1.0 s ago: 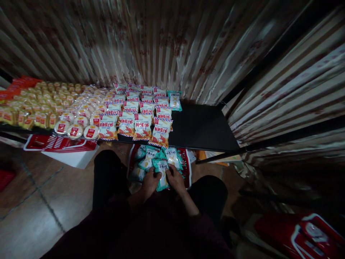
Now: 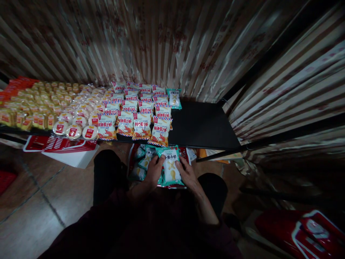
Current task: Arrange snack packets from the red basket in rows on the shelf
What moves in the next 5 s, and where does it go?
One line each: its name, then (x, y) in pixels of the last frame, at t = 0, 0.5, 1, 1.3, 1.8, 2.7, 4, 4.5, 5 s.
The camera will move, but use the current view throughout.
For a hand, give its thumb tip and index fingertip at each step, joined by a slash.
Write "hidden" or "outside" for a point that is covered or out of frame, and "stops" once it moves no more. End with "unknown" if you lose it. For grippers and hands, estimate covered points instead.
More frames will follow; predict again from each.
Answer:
teal snack packet: (170, 166) (174, 160) (179, 156) (184, 154) (195, 145) (191, 147) (190, 133) (188, 125) (193, 121)
left hand: (164, 155)/(166, 159) (167, 150)/(169, 154) (172, 144)/(174, 150) (177, 142)/(174, 141) (195, 150)/(194, 141) (196, 149)/(194, 143) (191, 136)/(192, 130) (188, 128)/(188, 123) (191, 124)/(190, 120)
right hand: (176, 162)/(174, 156) (183, 158)/(185, 149) (188, 155)/(184, 152) (193, 155)/(191, 148) (201, 152)/(202, 144) (201, 148)/(198, 143) (202, 132)/(205, 126) (200, 127)/(198, 122) (194, 127)/(201, 119)

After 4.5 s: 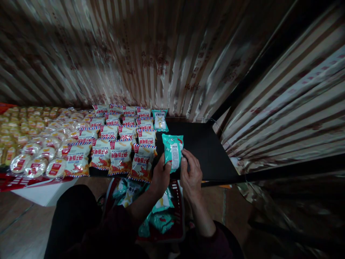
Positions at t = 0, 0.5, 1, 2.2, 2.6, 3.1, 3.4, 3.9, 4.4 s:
teal snack packet: (173, 153) (177, 149) (184, 151) (174, 136) (170, 130) (166, 128) stops
left hand: (170, 162)/(172, 153) (171, 157)/(173, 150) (174, 158)/(170, 149) (172, 151)/(166, 137) (173, 146)/(165, 134) (170, 141)/(166, 132) (169, 142)/(165, 132) (169, 134)/(164, 132) (168, 136)/(166, 131)
right hand: (184, 160)/(181, 152) (176, 161)/(186, 147) (188, 160)/(188, 148) (178, 142)/(178, 139) (173, 135)/(174, 133) (171, 132)/(170, 130) (169, 132)/(169, 130) (168, 134)/(169, 132) (167, 134)/(170, 129)

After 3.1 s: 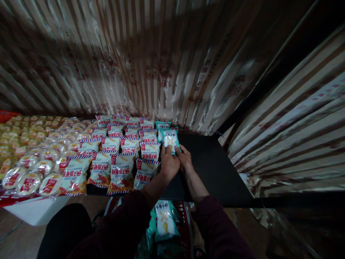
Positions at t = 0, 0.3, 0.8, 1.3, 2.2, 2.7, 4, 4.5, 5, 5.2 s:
left hand: (175, 157)/(170, 146) (174, 157)/(169, 146) (173, 148)/(168, 146) (172, 151)/(170, 145) (172, 148)/(171, 147) (172, 151)/(172, 147) (175, 154)/(173, 152) (181, 191)/(182, 184) (168, 235)/(171, 228) (164, 227)/(163, 222)

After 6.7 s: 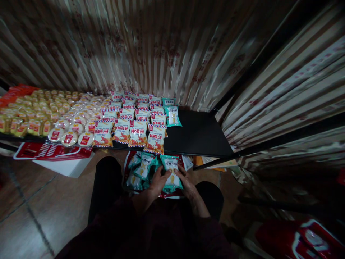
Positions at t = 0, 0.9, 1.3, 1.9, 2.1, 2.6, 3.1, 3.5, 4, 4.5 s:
teal snack packet: (171, 173) (174, 173) (181, 172) (183, 156) (181, 156) (185, 152) (181, 153) (180, 153) stops
right hand: (175, 169)/(175, 164) (178, 171)/(178, 164) (185, 170)/(185, 163) (188, 163)/(190, 151) (187, 161)/(190, 150) (194, 158)/(194, 147) (189, 159)/(188, 149) (184, 160)/(186, 149) (183, 160)/(186, 148) (186, 159)/(183, 152)

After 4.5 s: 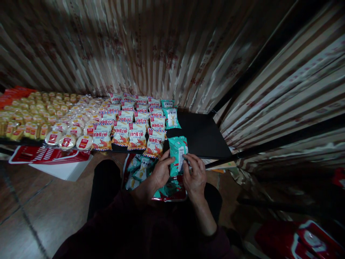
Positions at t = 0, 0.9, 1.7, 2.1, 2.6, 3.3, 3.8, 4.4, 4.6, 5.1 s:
teal snack packet: (178, 155) (187, 151) (186, 142) (183, 131) (180, 125) (180, 124) (177, 123) stops
left hand: (177, 159)/(177, 149) (181, 160)/(182, 150) (180, 158)/(184, 148) (180, 147)/(180, 136) (180, 139)/(176, 129) (181, 140)/(175, 128) stops
right hand: (186, 162)/(183, 155) (187, 159)/(194, 150) (191, 148)/(190, 144) (188, 136)/(187, 132) (185, 129)/(185, 126) (184, 128)/(184, 126) (182, 128)/(181, 126) (180, 128)/(181, 127) (180, 126)/(182, 123) (184, 126)/(187, 122)

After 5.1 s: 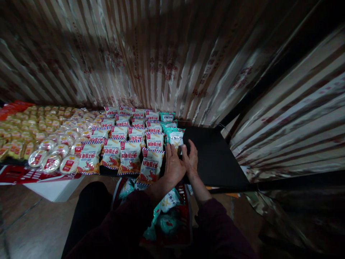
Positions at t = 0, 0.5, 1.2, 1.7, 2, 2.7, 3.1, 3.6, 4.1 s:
white and orange snack packet with striped edges: (151, 167) (151, 167) (152, 160) (152, 158) (151, 157) (152, 159) (150, 161) stops
left hand: (181, 161)/(173, 145) (157, 179)/(162, 165) (155, 173)/(155, 161) (154, 169)/(154, 158) (153, 170)/(153, 158) (155, 172)/(155, 160) (160, 189)/(165, 176) (143, 209)/(148, 195) (145, 206)/(148, 193)
right hand: (185, 146)/(188, 140) (174, 167)/(173, 157) (163, 163)/(163, 154) (160, 159)/(161, 150) (159, 159)/(160, 150) (162, 164)/(163, 153) (168, 186)/(165, 175) (158, 201)/(158, 189) (153, 198)/(156, 188)

